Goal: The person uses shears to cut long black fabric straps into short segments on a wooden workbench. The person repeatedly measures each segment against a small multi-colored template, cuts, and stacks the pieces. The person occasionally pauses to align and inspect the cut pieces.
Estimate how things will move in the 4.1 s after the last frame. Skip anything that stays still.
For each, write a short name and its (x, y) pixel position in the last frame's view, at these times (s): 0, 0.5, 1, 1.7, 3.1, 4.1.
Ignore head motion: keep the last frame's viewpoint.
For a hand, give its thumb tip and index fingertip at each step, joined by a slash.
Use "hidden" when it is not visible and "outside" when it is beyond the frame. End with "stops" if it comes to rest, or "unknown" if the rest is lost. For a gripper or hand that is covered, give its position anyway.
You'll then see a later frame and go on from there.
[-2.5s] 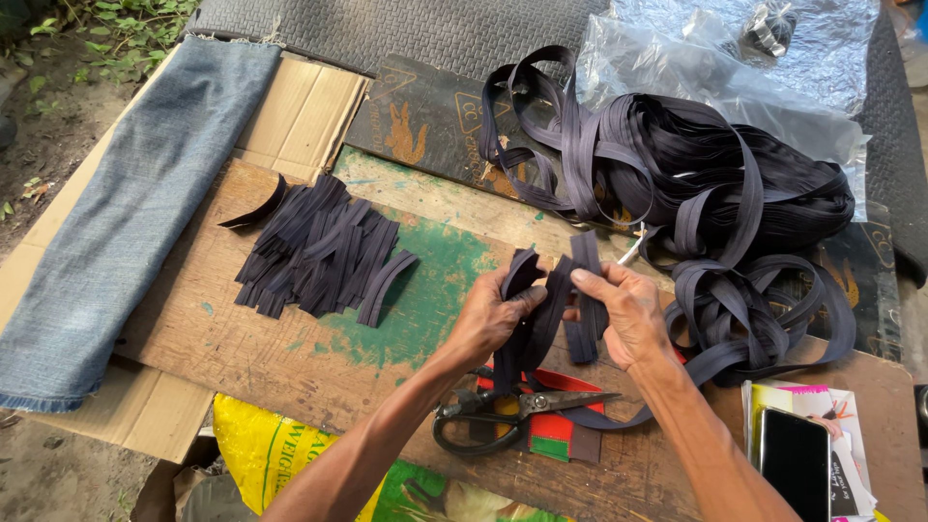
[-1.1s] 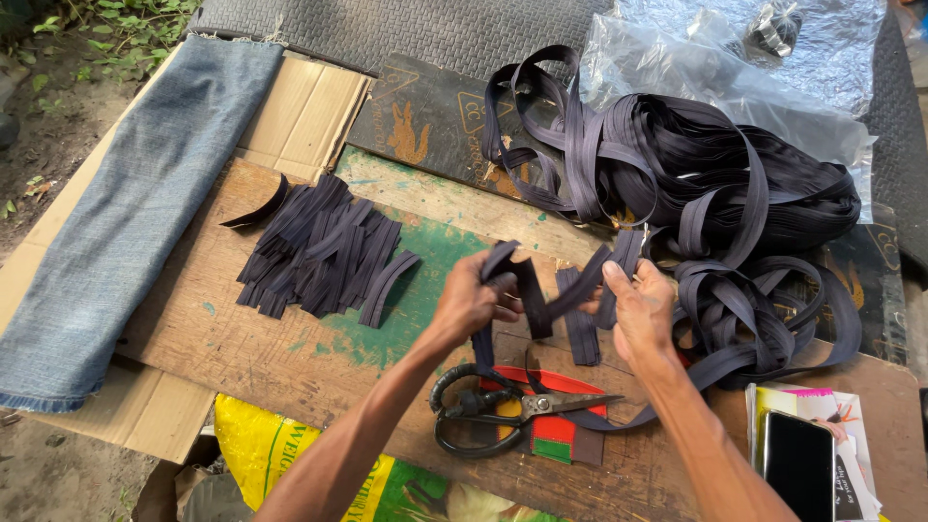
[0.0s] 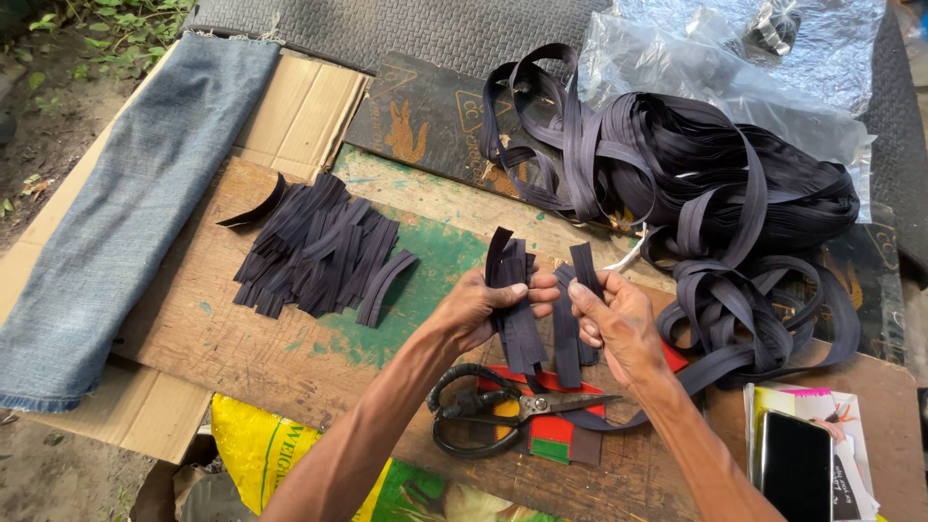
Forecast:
bunch of short black strap segments: (513, 302) (524, 318) (499, 300) (521, 312) (524, 310) (492, 309)
left hand: (524, 286)/(536, 269) (542, 310)/(552, 294) (510, 294)/(521, 272) (535, 301)/(548, 292) (544, 303)/(542, 281) (505, 280)/(510, 280)
right hand: (574, 290)/(575, 285) (541, 295)/(546, 283) (587, 277)/(593, 267) (568, 274)/(568, 271) (573, 272)/(583, 261) (579, 299)/(581, 266)

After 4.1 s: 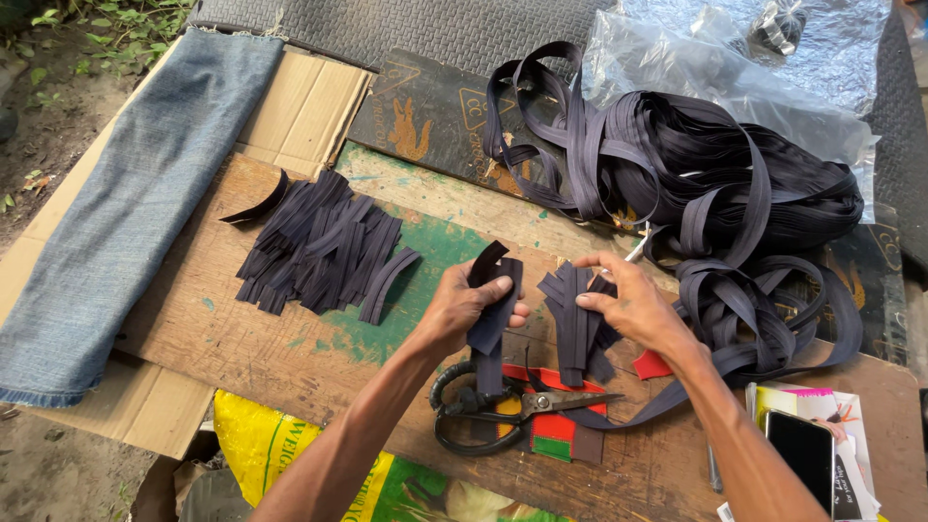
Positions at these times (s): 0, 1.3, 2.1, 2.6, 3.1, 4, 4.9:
black-handled shears: (522, 406) (522, 406) (522, 406) (522, 406) (522, 406) (527, 405) (459, 360)
bunch of short black strap segments: (493, 307) (512, 301) (526, 304) (533, 305) (562, 326) (558, 312) (582, 321)
left hand: (507, 279)/(512, 278) (503, 259)/(517, 267) (522, 263)/(545, 270) (500, 242)/(532, 252) (556, 296)/(561, 290) (479, 431)/(489, 399) (480, 401)/(458, 401)
right hand: (581, 298)/(583, 264) (554, 313)/(554, 311) (541, 323)/(540, 322) (558, 337)/(557, 336) (600, 326)/(605, 306) (573, 326)/(579, 282) (625, 247)/(634, 244)

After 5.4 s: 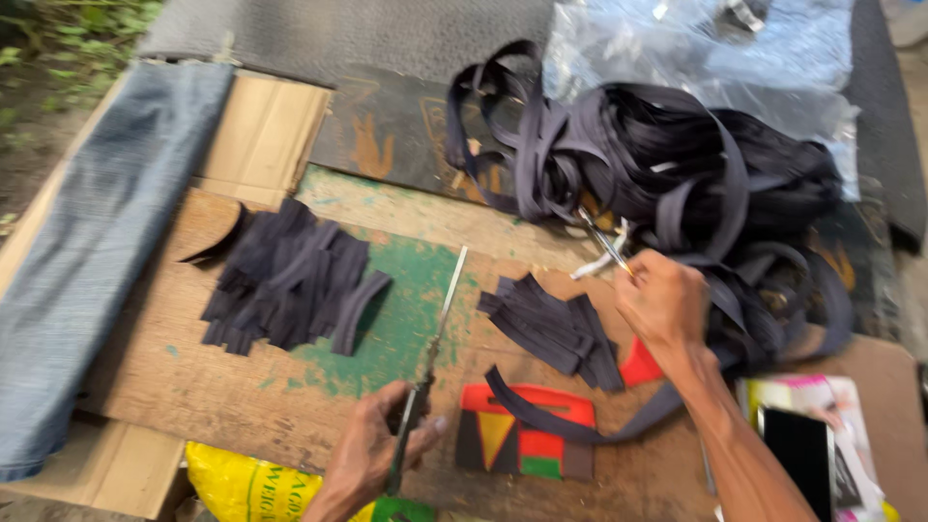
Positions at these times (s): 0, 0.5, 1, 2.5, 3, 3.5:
black-handled shears: (425, 377) (442, 405) (453, 420) (516, 336) (524, 326) (520, 340)
long black fabric strap: (609, 438) (609, 438) (609, 438) (584, 398) stops
thin dark pencil: (608, 244) (773, 474) (727, 465) (735, 441) stops
left hand: (442, 423)/(423, 422) (459, 454)/(437, 452) (472, 467)/(450, 464) (509, 391)/(490, 372) (487, 368)/(481, 351) (486, 377)/(481, 357)
right hand: (625, 272)/(633, 275) outside outside (576, 403)/(577, 404) (601, 401)/(603, 399) (598, 400)/(600, 398)

